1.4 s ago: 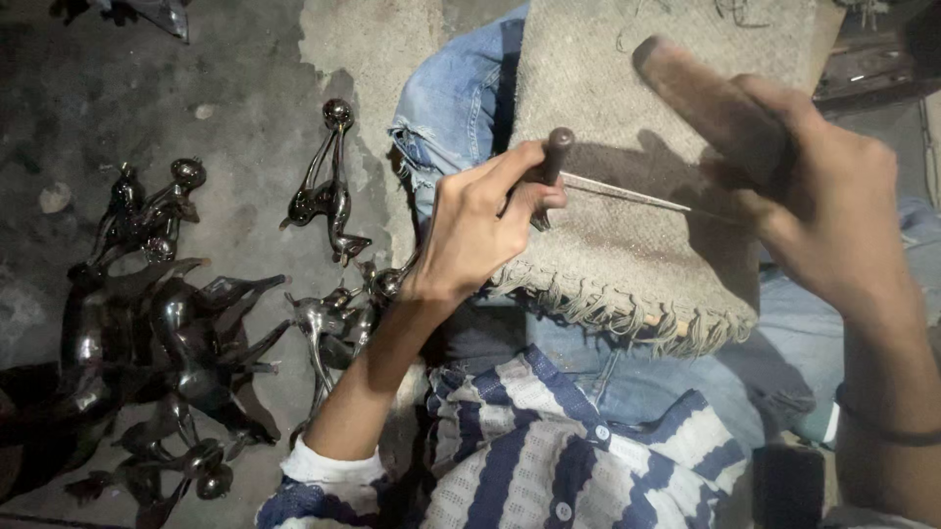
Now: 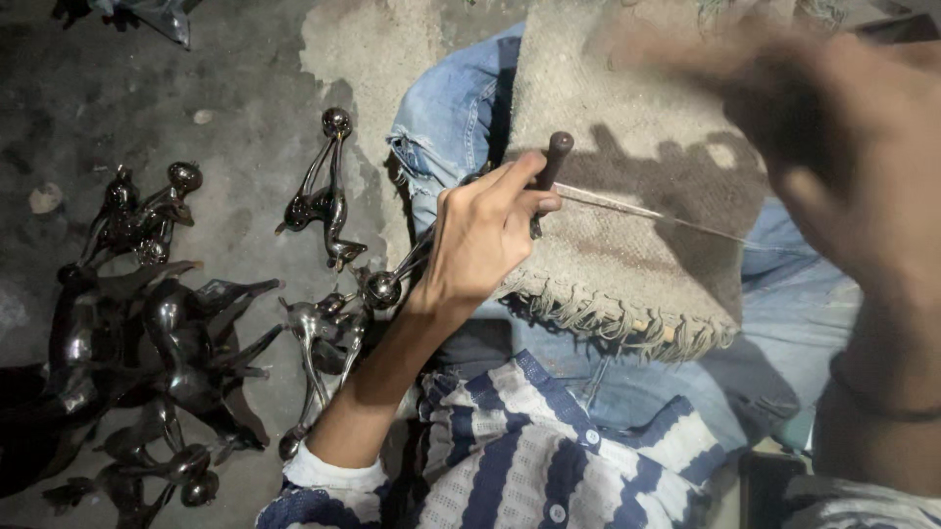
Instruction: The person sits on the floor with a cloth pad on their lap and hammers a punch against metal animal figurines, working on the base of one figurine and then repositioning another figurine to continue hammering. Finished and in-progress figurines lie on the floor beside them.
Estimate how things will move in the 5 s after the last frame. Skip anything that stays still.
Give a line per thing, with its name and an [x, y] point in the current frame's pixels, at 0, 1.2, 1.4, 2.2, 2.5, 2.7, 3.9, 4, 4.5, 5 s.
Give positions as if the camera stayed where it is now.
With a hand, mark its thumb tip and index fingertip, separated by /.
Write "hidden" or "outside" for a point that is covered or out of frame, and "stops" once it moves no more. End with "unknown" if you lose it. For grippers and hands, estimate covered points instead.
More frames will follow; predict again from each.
metal punch: [551, 166] [479, 116] [533, 121] [551, 127] [559, 143] [557, 155] [514, 98] [513, 99] [517, 122] [524, 118]
wooden mallet stick: [743, 81] [815, 190] [807, 183] [705, 85] [775, 107] [686, 128] hidden hidden [698, 2] [630, 25]
left hand: [528, 196]/[542, 158] [516, 159]/[507, 132] [534, 160]/[549, 123] [542, 155]/[559, 125] [542, 160]/[566, 134] [541, 166]/[570, 128] [520, 134]/[523, 122] [524, 140]/[520, 125] [515, 147]/[514, 135] [525, 138]/[531, 132]
right hand: [724, 118]/[751, 26] [728, 221]/[783, 185] [733, 225]/[767, 184] [794, 102]/[782, 91] [725, 135]/[729, 92] [725, 177]/[705, 114] [706, 70]/[704, 30] [707, 67]/[702, 25] [652, 41]/[651, 6] [671, 69]/[655, 31]

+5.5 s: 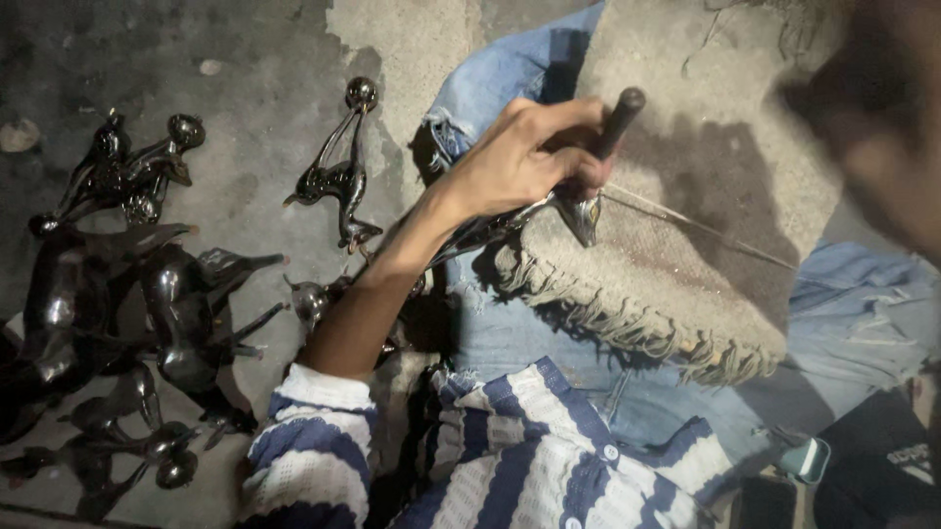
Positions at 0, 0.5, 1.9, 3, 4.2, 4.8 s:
metal punch: [613, 132] [610, 136] [608, 140] [598, 154] [345, 272] [273, 292]
wooden mallet stick: [868, 73] [887, 64] [719, 101] [860, 127] [898, 325] outside
left hand: [603, 159]/[613, 144] [595, 157]/[619, 131] [590, 153]/[603, 157] [588, 173]/[615, 141] [400, 271]/[369, 239] [386, 283]/[308, 285]
right hand: [778, 115]/[762, 72] [790, 106]/[772, 66] [769, 84]/[785, 64] [804, 141]/[810, 125] [823, 309]/[885, 299] [846, 327]/[924, 316]

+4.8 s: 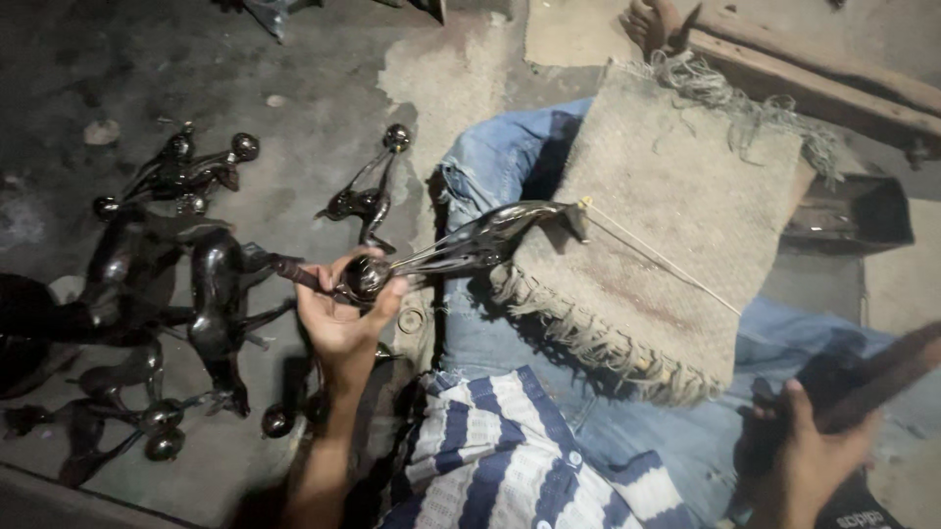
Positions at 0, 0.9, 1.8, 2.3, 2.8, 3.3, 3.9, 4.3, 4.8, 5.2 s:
metal punch: [309, 279] [499, 441] [345, 336] [343, 329] [578, 300] [642, 253] [675, 320] [663, 312] [528, 243] [668, 287]
metal deer figurine with ball base: [485, 238] [559, 272] [510, 254] [519, 252] [712, 180] [721, 188] [710, 216] stops
white string loop: [662, 257] [662, 257] [639, 177] [611, 212] [718, 266] [716, 266] [609, 266] [644, 348] [682, 278] [682, 278]
left hand: [399, 287]/[337, 279] [566, 408]/[547, 377] [435, 374]/[370, 346] [429, 368]/[369, 340] [641, 310]/[636, 268] [684, 297]/[694, 234] [653, 364]/[679, 305] [651, 349]/[675, 296] [578, 259]/[558, 257] [678, 329]/[689, 286]
right hand: [787, 390]/[853, 387] [786, 336]/[833, 313] [647, 203]/[655, 159] [612, 236]/[592, 217] [863, 170]/[850, 116] [708, 299]/[732, 263] [645, 388]/[655, 370] [648, 414]/[648, 375] [766, 350]/[788, 329] [679, 362]/[689, 333]

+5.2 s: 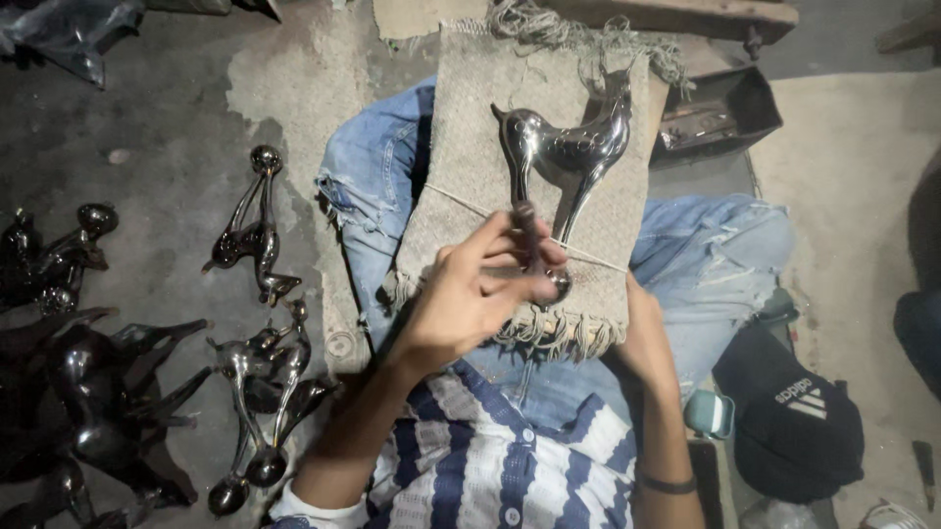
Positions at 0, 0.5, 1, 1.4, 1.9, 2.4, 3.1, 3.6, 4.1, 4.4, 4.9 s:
metal punch: [529, 240] [559, 272] [570, 285] [571, 280] [575, 284] [542, 257] [548, 260] [542, 266] [557, 262] [549, 268] [553, 275]
wooden mallet stick: hidden [739, 254] [792, 267] [717, 267] [752, 270] [779, 217] [682, 203] [679, 237] [860, 149] [683, 217] [850, 162]
left hand: [550, 280]/[551, 232] [565, 284]/[580, 253] [533, 279]/[577, 259] [537, 280]/[575, 270] [554, 281]/[589, 274] [545, 270]/[554, 270] [542, 270]/[550, 260] [542, 274]/[551, 267] [542, 271]/[569, 249] [547, 275]/[558, 267] [538, 280]/[559, 263]
right hand: [596, 300]/[600, 268] [696, 292]/[722, 254] [730, 272]/[742, 257] [718, 260]/[679, 200] [749, 282]/[744, 228] [753, 261]/[770, 170] [733, 201]/[668, 173] [734, 240]/[659, 196] [769, 192]/[806, 115] [699, 223]/[667, 193] [719, 228]/[769, 138]

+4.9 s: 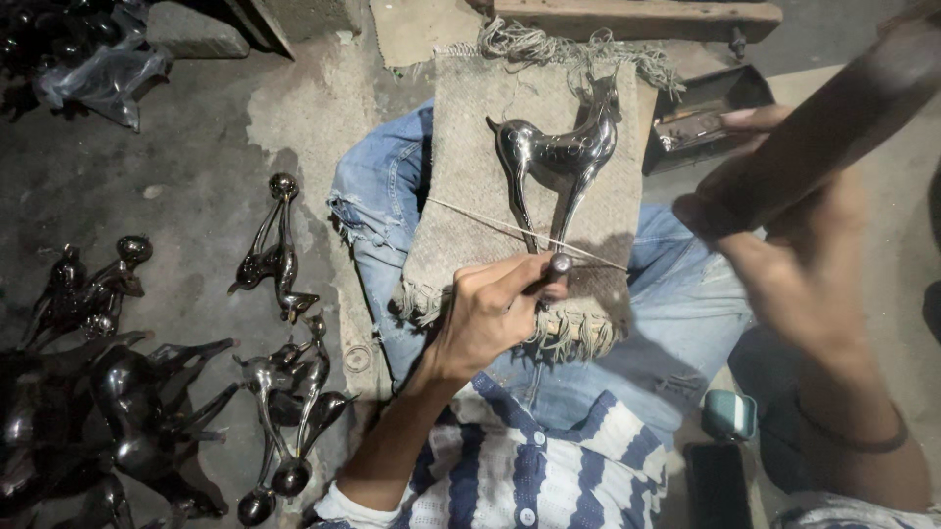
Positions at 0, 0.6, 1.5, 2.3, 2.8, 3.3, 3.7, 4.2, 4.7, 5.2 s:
metal punch: [553, 273] [559, 278] hidden [555, 301] [497, 263] [605, 257] [635, 271] [632, 279] [616, 284] [610, 288]
wooden mallet stick: [816, 140] [693, 212] [686, 245] [753, 261] [757, 268] [764, 278] [773, 283] [781, 292] [850, 283] [848, 305]
left hand: [540, 280]/[557, 262] [549, 287]/[560, 269] [543, 295]/[554, 271] [553, 297]/[559, 284] [522, 268]/[527, 259] [587, 274]/[614, 255] [589, 286]/[648, 257] [571, 273]/[645, 268] [572, 298]/[610, 278] [535, 289]/[598, 279]
right hand: [700, 213]/[737, 124] [689, 222]/[658, 184] [667, 238]/[642, 203] [691, 236]/[724, 170] [702, 259]/[735, 237] [692, 297]/[714, 277] [702, 299]/[733, 275] [726, 293]/[771, 250] [763, 295]/[778, 253] [758, 291]/[811, 246]

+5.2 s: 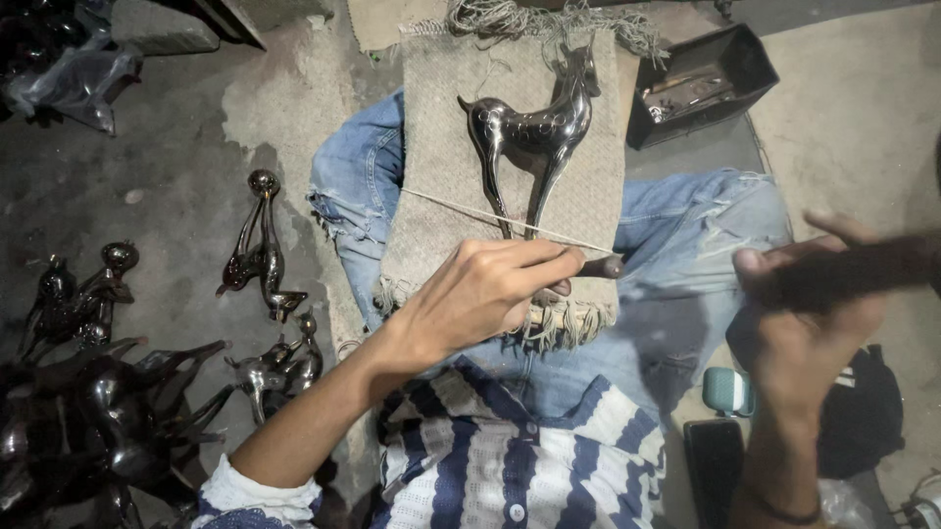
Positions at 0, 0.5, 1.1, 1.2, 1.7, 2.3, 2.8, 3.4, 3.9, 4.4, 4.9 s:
metal punch: [593, 269] [604, 268] [517, 226] [508, 227] [482, 247] [476, 268] [476, 266] [465, 260] [423, 315] [427, 269] [404, 276]
wooden mallet stick: [845, 275] [813, 275] [720, 258] [727, 251] [697, 199] [585, 189] [557, 184] [574, 148] [566, 210] [703, 172] hidden
left hand: [514, 273]/[579, 260] [538, 282]/[594, 261] [521, 259]/[521, 241] [515, 252]/[524, 229] [494, 253]/[508, 247] [493, 269]/[511, 263] [474, 275]/[495, 263] [475, 266]/[487, 257] [445, 271]/[466, 242] [448, 274]/[456, 279] [439, 277]/[426, 266]
right hand: [750, 264]/[804, 212] [725, 282]/[773, 241] [678, 288]/[714, 275] [679, 281]/[717, 266] [653, 231]/[690, 208] [629, 210]/[579, 132] [612, 175]/[527, 131] [594, 154]/[518, 86] [605, 201]/[527, 137] [687, 206]/[713, 153] [649, 221]/[671, 183]

